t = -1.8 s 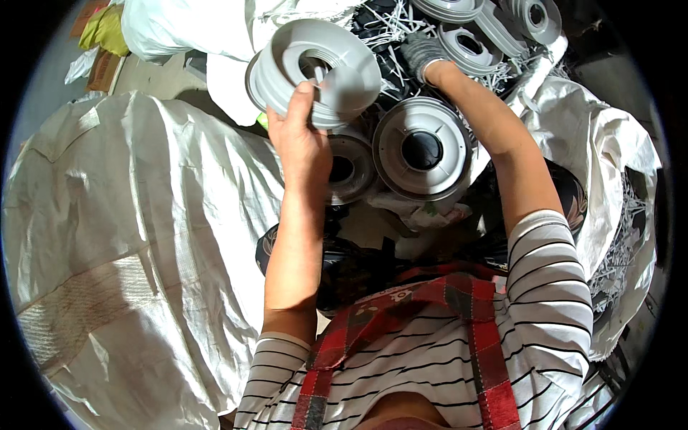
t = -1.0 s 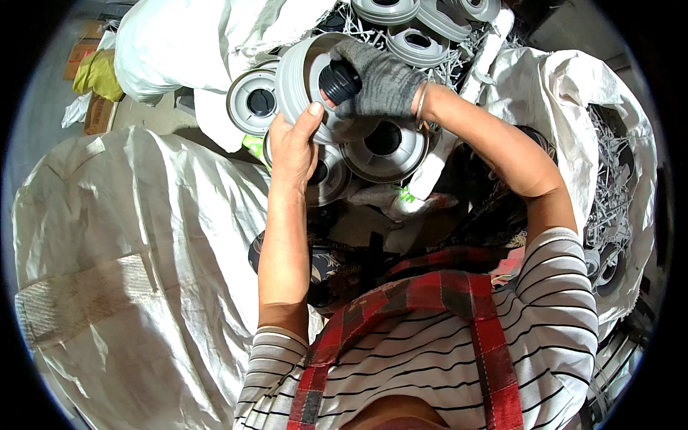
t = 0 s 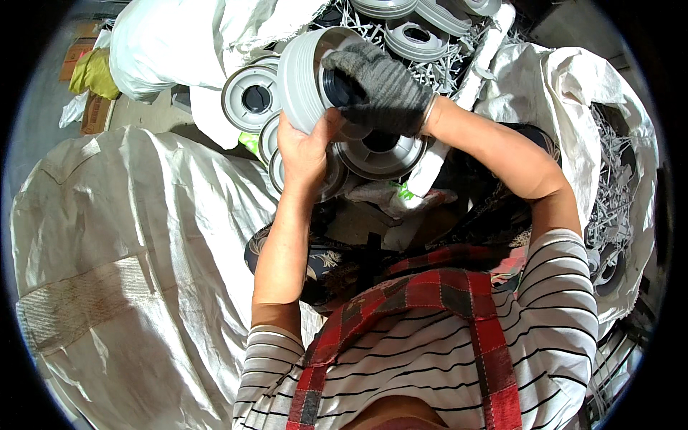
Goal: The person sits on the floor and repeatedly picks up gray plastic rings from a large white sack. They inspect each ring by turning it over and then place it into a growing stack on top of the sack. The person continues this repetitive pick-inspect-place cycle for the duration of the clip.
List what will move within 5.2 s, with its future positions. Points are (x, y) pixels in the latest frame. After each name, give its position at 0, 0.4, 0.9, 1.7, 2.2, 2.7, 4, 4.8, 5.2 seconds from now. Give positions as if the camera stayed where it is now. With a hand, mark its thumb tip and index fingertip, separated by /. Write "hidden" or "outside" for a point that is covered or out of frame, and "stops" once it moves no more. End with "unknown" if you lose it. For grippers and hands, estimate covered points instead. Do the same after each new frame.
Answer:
gray plastic ring: (323, 83) (324, 91) (353, 80) (359, 119) (362, 132) stops
gray plastic ring: (383, 4) (383, 4) (383, 4) (383, 4) (366, 34) (265, 71) (293, 78) (323, 60) (295, 72)
black threaded plastic cap: (342, 85) (342, 93) (328, 71) (356, 112) (360, 130) stops
black threaded plastic cap: hidden hidden hidden hidden hidden hidden (311, 77) (322, 71) (328, 68)
left hand: (335, 111)/(317, 95) (313, 104)/(316, 91) (358, 144)/(341, 85) (363, 170)/(363, 123) (319, 91)/(315, 80) (256, 80)/(249, 73) (266, 87)/(280, 68) (323, 121)/(309, 87) (303, 112)/(308, 93)
right hand: (339, 111)/(327, 58) (341, 113)/(331, 70) (362, 94)/(337, 72) (390, 48)/(389, 34) (369, 56)/(370, 43) (382, 39)/(386, 35) (325, 89)/(298, 42) (341, 89)/(330, 62) (318, 73)/(315, 48)

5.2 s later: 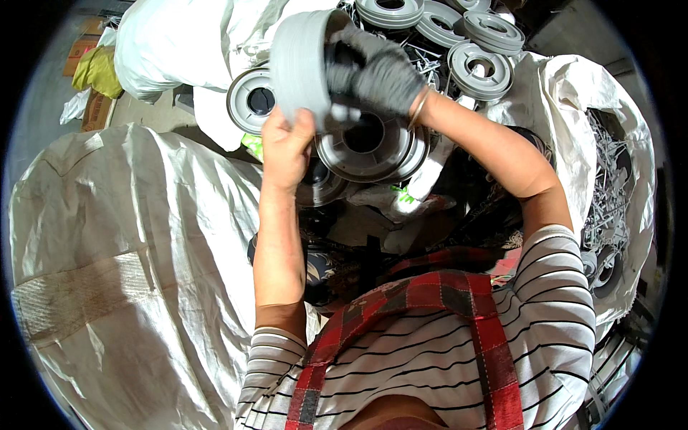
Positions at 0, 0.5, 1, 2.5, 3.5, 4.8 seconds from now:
gray plastic ring: (310, 70) (329, 65) (293, 73) hidden hidden hidden
gray plastic ring: (389, 8) (389, 8) (400, 6) (305, 52) (332, 53) (377, 140)
gray plastic ring: (440, 23) (440, 23) (440, 23) (440, 23) (440, 23) (312, 55)
black threaded plastic cap: (340, 69) (313, 72) (292, 75) hidden hidden hidden
black threaded plastic cap: hidden hidden hidden (321, 49) hidden (377, 136)
left hand: (315, 110)/(320, 92) (332, 132)/(317, 78) (305, 112)/(292, 89) (287, 68)/(303, 55) (330, 119)/(318, 66) (305, 57)/(312, 54)
right hand: (331, 73)/(328, 49) (343, 78)/(332, 59) (396, 22)/(395, 14) (332, 69)/(328, 37) (355, 45)/(340, 41) (365, 37)/(362, 30)

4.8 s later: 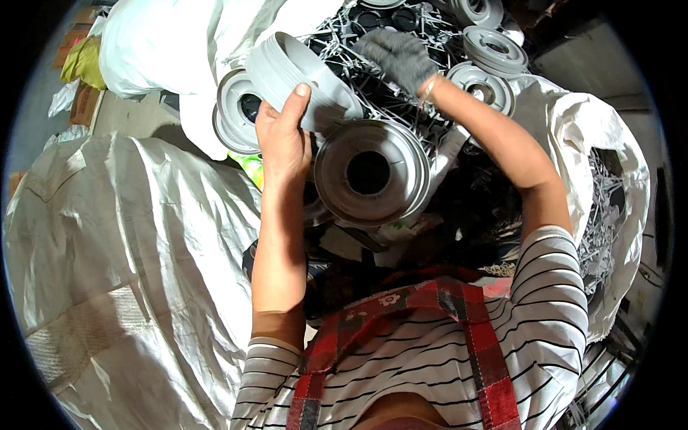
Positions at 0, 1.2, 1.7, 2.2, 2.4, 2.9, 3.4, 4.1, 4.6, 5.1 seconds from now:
gray plastic ring: (304, 84) (317, 106) (314, 102) (319, 117) (321, 116) (365, 101) (353, 103) (356, 74) (279, 48) (263, 59)
gray plastic ring: (496, 51) (496, 51) (496, 51) (496, 51) (496, 51) (496, 51) (496, 51) (496, 51) (502, 54) (348, 60)
black threaded plastic cap: hidden (340, 101) (345, 97) (340, 113) (344, 110) (342, 85) hidden hidden hidden hidden
left hand: (296, 87)/(303, 81) (304, 129)/(313, 104) (333, 145)/(321, 124) (316, 147)/(318, 122) (329, 155)/(325, 133) (336, 160)/(333, 104) (321, 162)/(328, 114) (331, 141)/(318, 84) (277, 54)/(259, 35) (277, 80)/(301, 63)
right hand: (363, 56)/(360, 47) (350, 127)/(328, 62) (337, 126)/(336, 65) (351, 137)/(327, 77) (344, 136)/(334, 79) (376, 112)/(347, 94) (376, 82)/(354, 72) (375, 78)/(361, 61) (472, 50)/(478, 39) (376, 34)/(376, 10)

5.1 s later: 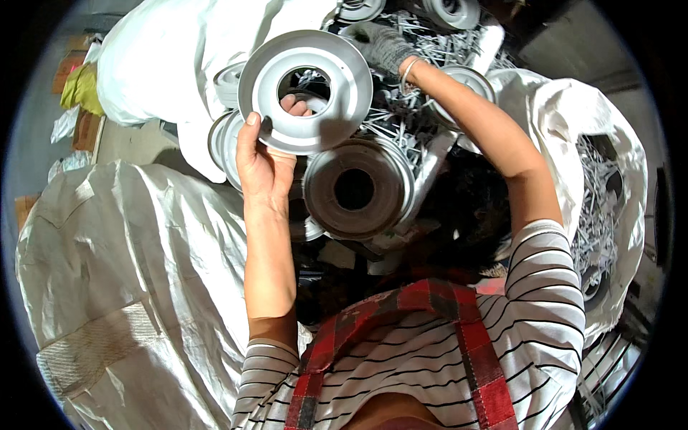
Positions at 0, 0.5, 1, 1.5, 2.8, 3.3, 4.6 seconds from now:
gray plastic ring: (305, 91) (260, 96) (296, 119) (297, 122) (343, 109) (336, 161) (343, 166)
gray plastic ring: hidden (353, 53) hidden hidden hidden (388, 89) (260, 94)
black threaded plastic cap: hidden hidden (320, 95) (325, 107) (321, 101) (333, 161) (328, 162)
left hand: (254, 113)/(277, 92) (264, 105)/(257, 94) (291, 128)/(298, 106) (301, 146)/(303, 125) (318, 187)/(318, 140) (332, 195)/(332, 162) (241, 106)/(250, 96)
right hand: (350, 51)/(348, 26) (364, 69)/(367, 49) (327, 120)/(312, 62) (322, 137)/(315, 78) (357, 114)/(340, 102) (392, 115)/(383, 95) (335, 62)/(339, 29)

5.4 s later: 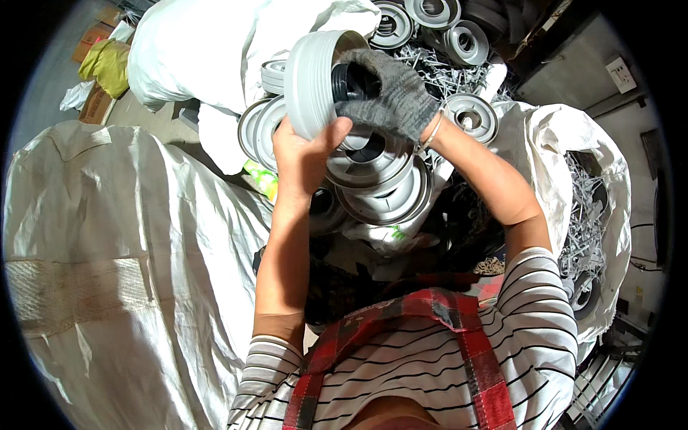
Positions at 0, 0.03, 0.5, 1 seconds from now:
gray plastic ring: (326, 86) (325, 87) (339, 93) (366, 106)
black threaded plastic cap: (351, 83) (350, 85) (365, 94) (353, 100)
left hand: (342, 119)/(328, 116) (342, 121)/(328, 118) (359, 134)/(342, 118) (358, 168)/(357, 118)
right hand: (343, 109)/(345, 58) (341, 112)/(344, 62) (357, 113)/(355, 71) (401, 91)/(402, 84)

